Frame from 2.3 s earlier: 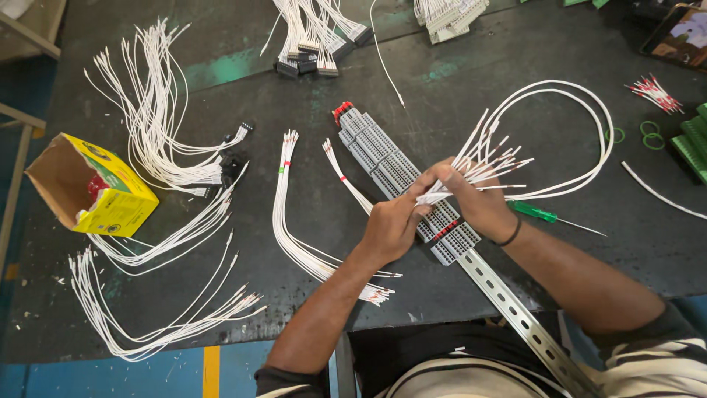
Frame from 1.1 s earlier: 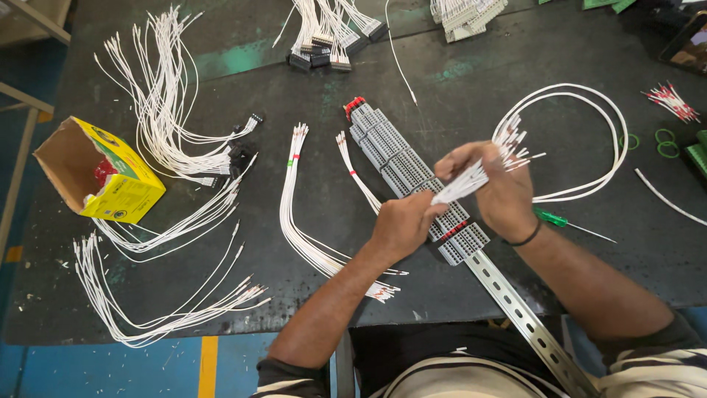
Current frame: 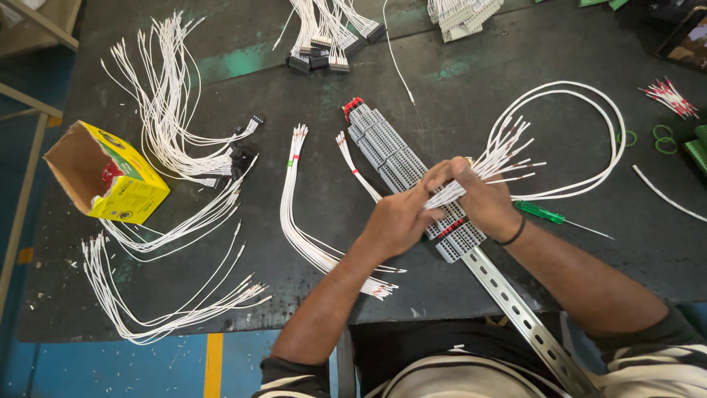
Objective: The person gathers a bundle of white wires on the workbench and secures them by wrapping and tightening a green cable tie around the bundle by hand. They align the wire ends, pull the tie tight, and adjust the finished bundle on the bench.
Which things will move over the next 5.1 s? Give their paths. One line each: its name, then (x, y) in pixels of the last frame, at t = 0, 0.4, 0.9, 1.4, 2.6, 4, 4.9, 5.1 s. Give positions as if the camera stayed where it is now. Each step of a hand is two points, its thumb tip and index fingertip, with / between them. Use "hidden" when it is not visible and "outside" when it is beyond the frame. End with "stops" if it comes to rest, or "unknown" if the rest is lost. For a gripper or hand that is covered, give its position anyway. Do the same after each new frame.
white wire bundle with red tape: (441, 198) (446, 192) (424, 214) (433, 215) (416, 176) (465, 144) (452, 188) (445, 169)
left hand: (440, 214)/(433, 184) (424, 190)/(412, 155) (491, 179)/(485, 126) (491, 197)/(507, 134) (446, 91)/(397, 111) (434, 185)/(435, 191) (448, 163)/(475, 191) (458, 172)/(472, 187)
right hand: (461, 161)/(436, 185) (425, 195)/(417, 210) (408, 203)/(404, 209) (412, 203)/(393, 196) (390, 193)/(405, 215) (449, 142)/(446, 178) (436, 216)/(429, 226) (443, 210)/(446, 224)

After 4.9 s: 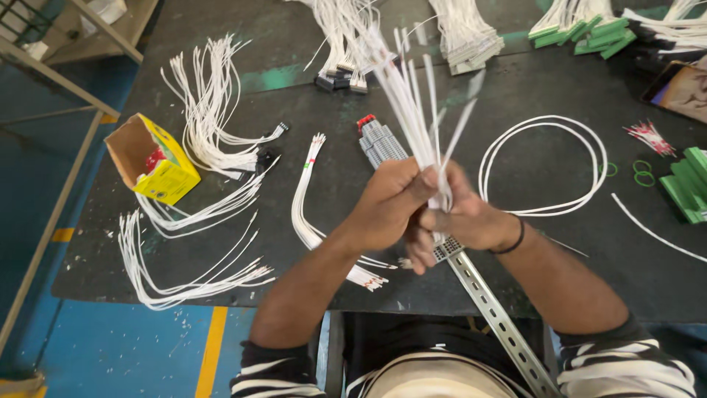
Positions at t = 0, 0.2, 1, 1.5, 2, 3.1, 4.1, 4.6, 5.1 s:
white wire bundle with red tape: (440, 193) (435, 178) (393, 171) (390, 173) (396, 202) (460, 189) (451, 195) (433, 185) (417, 197)
green rubber band: (645, 178) (645, 178) (645, 178) (645, 178) (645, 178) (645, 178) (658, 177) (485, 164) (444, 186)
left hand: (434, 169)/(459, 197) (442, 177)/(457, 195) (380, 122)/(403, 128) (366, 124)/(393, 139) (363, 128)/(383, 148) (460, 204)/(453, 184) (451, 200)/(451, 201) (446, 188)/(444, 181) (440, 193)/(436, 194)
right hand: (425, 218)/(419, 228) (433, 215)/(435, 229) (401, 206)/(390, 203) (399, 210)/(385, 214) (410, 208)/(391, 216) (567, 128)/(490, 139) (652, 174)/(657, 171) (498, 179)/(494, 170) (454, 192)/(451, 197)

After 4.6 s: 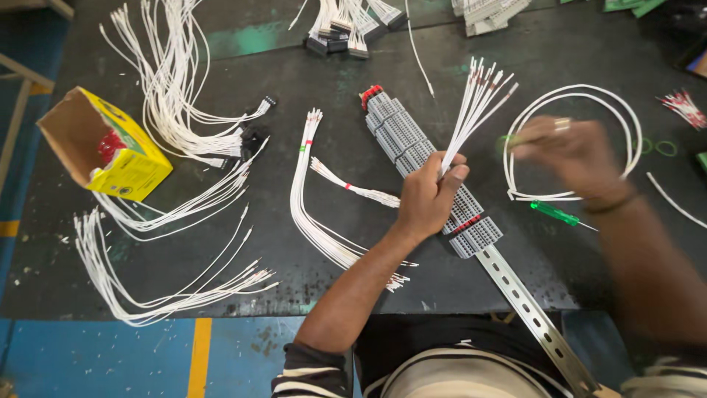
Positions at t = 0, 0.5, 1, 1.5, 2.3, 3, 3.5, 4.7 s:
white wire bundle with red tape: (445, 165) (426, 178) (436, 191) (418, 181) (396, 221) (422, 173) (414, 172) (431, 176)
green rubber band: (507, 142) (463, 167) (464, 173) (464, 179) (446, 214) (444, 187) (475, 184) (438, 203)
left hand: (461, 168)/(457, 160) (453, 174)/(446, 174) (444, 185)/(447, 180) (443, 171)/(442, 172) (450, 232)/(442, 215) (419, 178)/(427, 186) (419, 178)/(413, 175) (435, 185)/(445, 171)
right hand: (518, 156)/(512, 147) (471, 173)/(467, 178) (458, 177)/(454, 166) (478, 183)/(460, 188) (442, 241)/(434, 215) (459, 221)/(460, 219) (466, 199)/(466, 176) (456, 227)/(445, 223)

